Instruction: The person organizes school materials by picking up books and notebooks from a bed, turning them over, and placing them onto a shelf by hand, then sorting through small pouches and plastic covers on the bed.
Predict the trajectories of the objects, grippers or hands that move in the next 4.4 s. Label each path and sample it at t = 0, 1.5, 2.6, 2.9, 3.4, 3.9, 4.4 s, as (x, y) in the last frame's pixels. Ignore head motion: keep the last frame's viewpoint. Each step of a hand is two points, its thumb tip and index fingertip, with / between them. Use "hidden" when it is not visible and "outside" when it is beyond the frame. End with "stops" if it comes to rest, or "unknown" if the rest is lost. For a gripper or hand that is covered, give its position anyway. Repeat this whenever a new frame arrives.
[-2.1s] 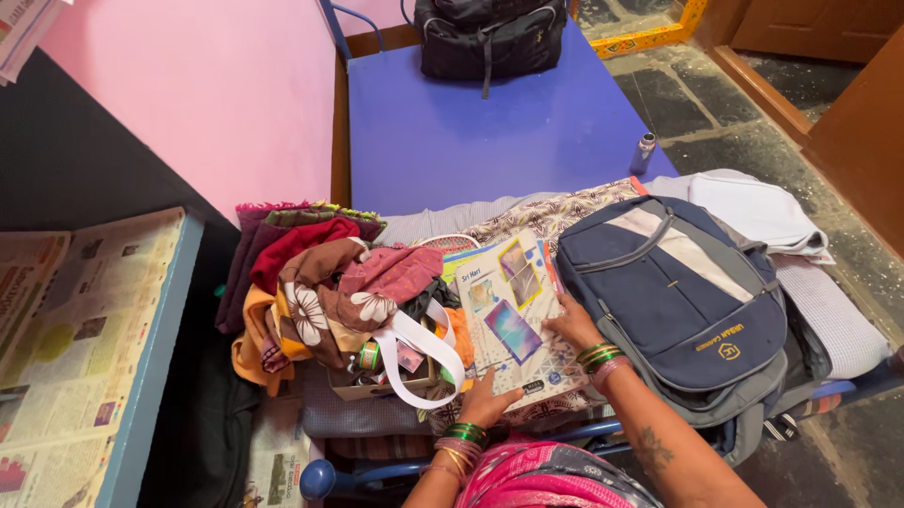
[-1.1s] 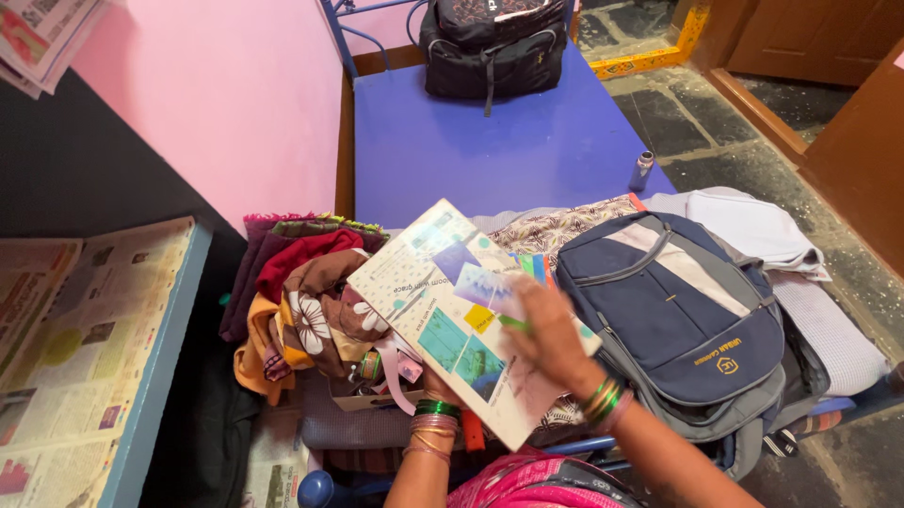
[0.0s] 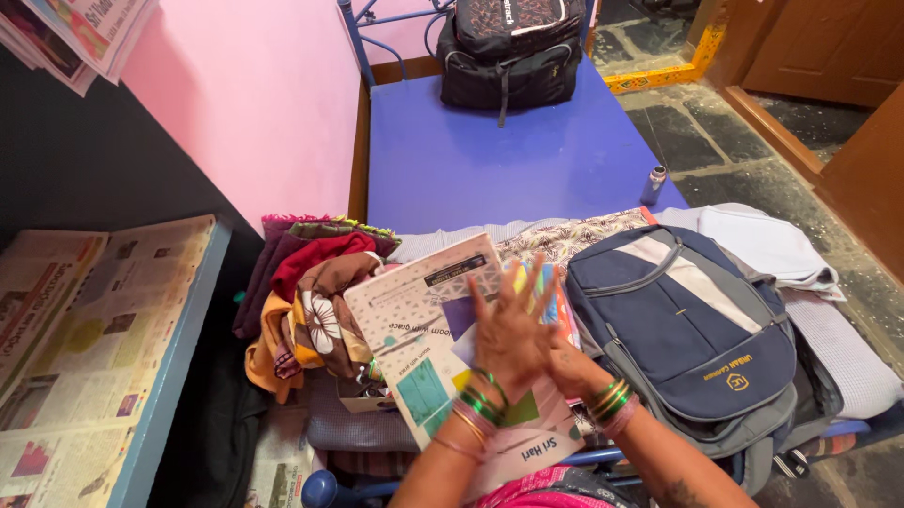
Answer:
white Sri Hari notebook: (463, 360) (518, 329) (522, 358) (524, 349) (533, 339) (524, 331) (527, 327)
left hand: (563, 321)/(560, 272) (483, 323)/(450, 296) (520, 414)/(496, 353) (527, 384)/(497, 342) (530, 373)/(507, 338) (535, 382)/(509, 345) (528, 347)/(506, 318)
right hand: (532, 358)/(514, 329) (554, 322)/(552, 286) (514, 342)/(522, 307) (513, 333)/(512, 301) (534, 344)/(532, 314) (500, 336)/(494, 307) (528, 344)/(529, 314)

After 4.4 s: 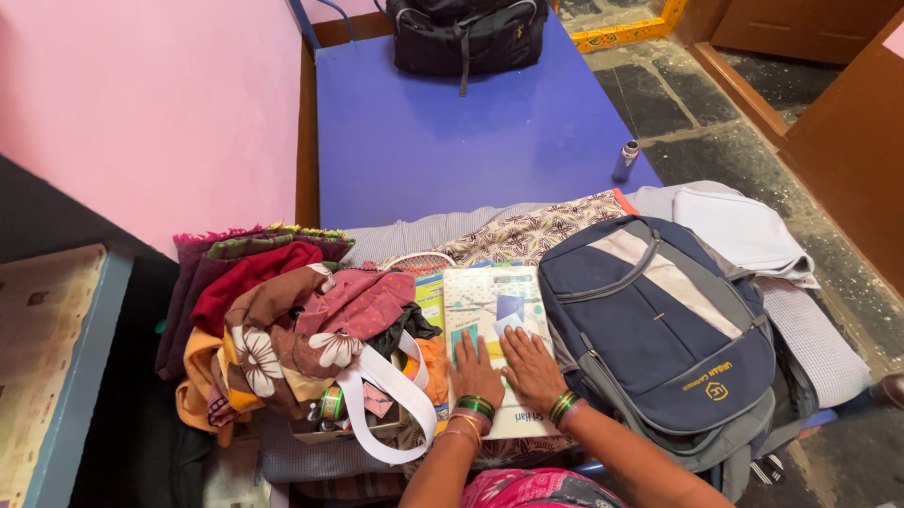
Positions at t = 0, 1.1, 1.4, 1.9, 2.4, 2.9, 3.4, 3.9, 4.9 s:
white Sri Hari notebook: (500, 350) (498, 356) (498, 355) (494, 351) (502, 360) (526, 377) (521, 373) (531, 323) (482, 302)
left hand: (502, 371)/(477, 339) (503, 385)/(477, 345) (503, 383)/(472, 346) (502, 384)/(468, 347) (544, 379)/(528, 342) (493, 289)/(455, 259) (481, 276)/(445, 240) (560, 407)/(534, 358) (442, 329)/(436, 309)
right hand: (502, 372)/(502, 336) (496, 369)/(500, 334) (504, 366)/(512, 330) (515, 338)/(525, 319) (534, 365)/(526, 326) (561, 389)/(547, 339) (559, 389)/(547, 338) (576, 340)/(573, 298) (549, 374)/(545, 333)

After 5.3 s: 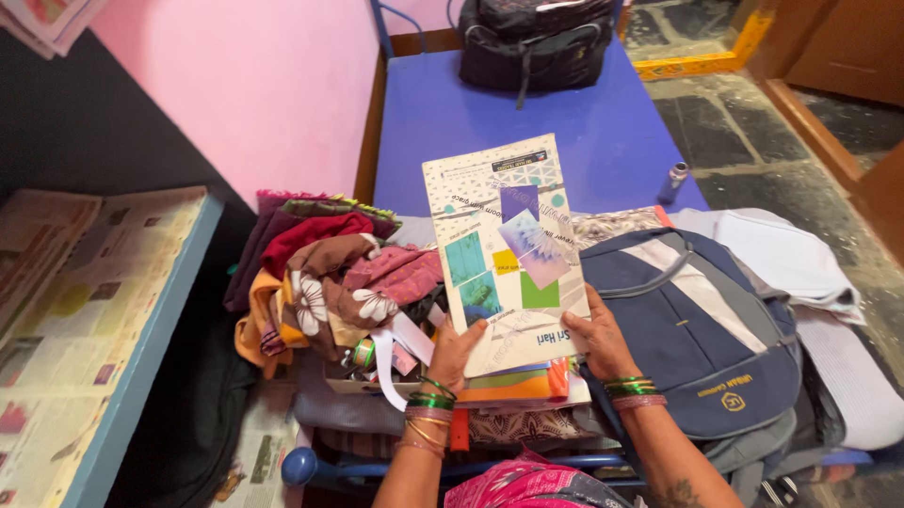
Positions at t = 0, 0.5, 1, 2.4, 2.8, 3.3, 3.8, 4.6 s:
white Sri Hari notebook: (506, 254) (433, 267) (333, 307) outside outside outside outside outside
left hand: (485, 324)/(482, 303) (431, 349)/(422, 334) (336, 410)/(298, 377) unknown
right hand: (564, 316)/(566, 282) (508, 313)/(501, 279) (437, 335)/(420, 297) outside outside outside outside outside/(230, 497)

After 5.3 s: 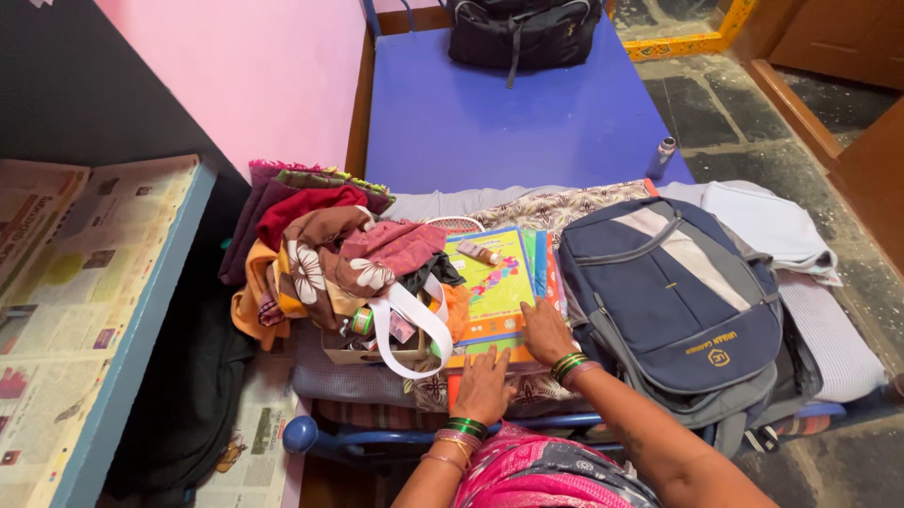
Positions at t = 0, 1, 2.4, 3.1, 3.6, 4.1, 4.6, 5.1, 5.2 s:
yellow-green map booklet with blue border: (490, 286) (484, 281) (500, 281) (497, 296) (498, 302) (440, 261) (434, 247) (444, 225) (441, 223)
left hand: (514, 390)/(506, 347) (518, 386)/(502, 345) (454, 291)/(473, 284) (451, 303)/(472, 289) (448, 310)/(474, 300) (400, 277)/(435, 261) (382, 271)/(421, 254) (415, 267)/(405, 249) (416, 265)/(383, 251)
right hand: (526, 327)/(525, 302) (508, 286)/(524, 265) (551, 290)/(559, 254) (449, 302)/(440, 255) (441, 247)/(449, 190) (466, 269)/(476, 216) (507, 263)/(524, 230) (516, 266)/(515, 241) (521, 261)/(526, 236)

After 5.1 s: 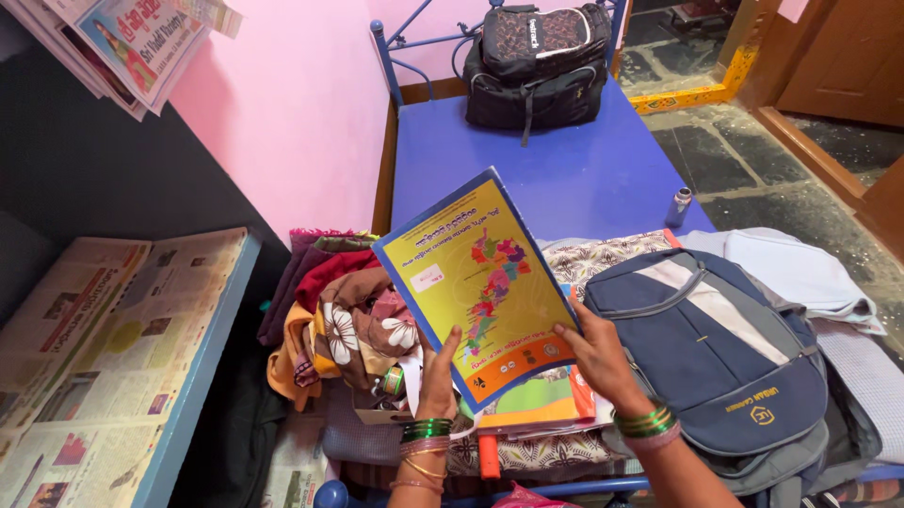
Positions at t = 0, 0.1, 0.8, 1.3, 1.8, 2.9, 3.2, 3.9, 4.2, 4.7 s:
yellow-green map booklet with blue border: (480, 289) (478, 288) (478, 321) (499, 348) (509, 358) (472, 334) (544, 361) (507, 334) (479, 340) (470, 366)
left hand: (453, 332)/(441, 312) (454, 329)/(420, 314) (428, 332)/(467, 312) (444, 347)/(478, 327) (452, 354)/(484, 339) (440, 340)/(471, 326) (529, 412)/(576, 390) (481, 422)/(505, 376) (553, 400)/(542, 347) (470, 296)/(429, 260)
right hand: (554, 328)/(551, 302) (558, 323)/(562, 298) (477, 399)/(472, 342) (460, 392)/(455, 326) (465, 349)/(446, 302) (526, 323)/(530, 292) (586, 317)/(553, 314) (570, 354)/(559, 310) (549, 368)/(540, 325) (539, 390)/(524, 349)

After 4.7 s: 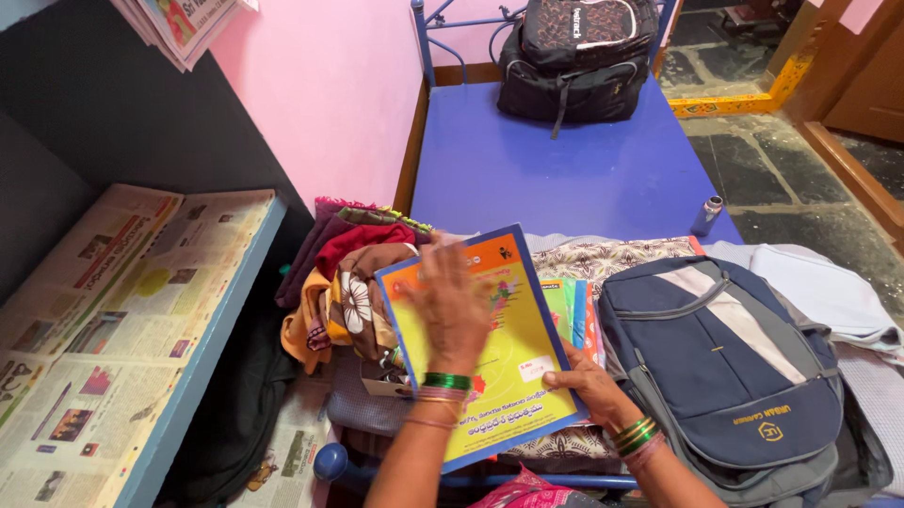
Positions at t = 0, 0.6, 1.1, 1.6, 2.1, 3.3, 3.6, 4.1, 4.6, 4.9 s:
yellow-green map booklet with blue border: (480, 347) (515, 302) (525, 277) (538, 276) (522, 275) (326, 346) (156, 449) outside outside outside
left hand: (489, 278)/(452, 237) (500, 294)/(470, 252) (551, 346)/(527, 295) (493, 323)/(473, 292) (475, 328)/(468, 301) (323, 464)/(283, 437) outside outside outside outside
right hand: (546, 379)/(535, 338) (569, 348)/(566, 310) (573, 330)/(573, 292) (588, 325)/(587, 286) (581, 323)/(577, 285) (436, 364)/(414, 325) (313, 424)/(282, 378) outside outside outside

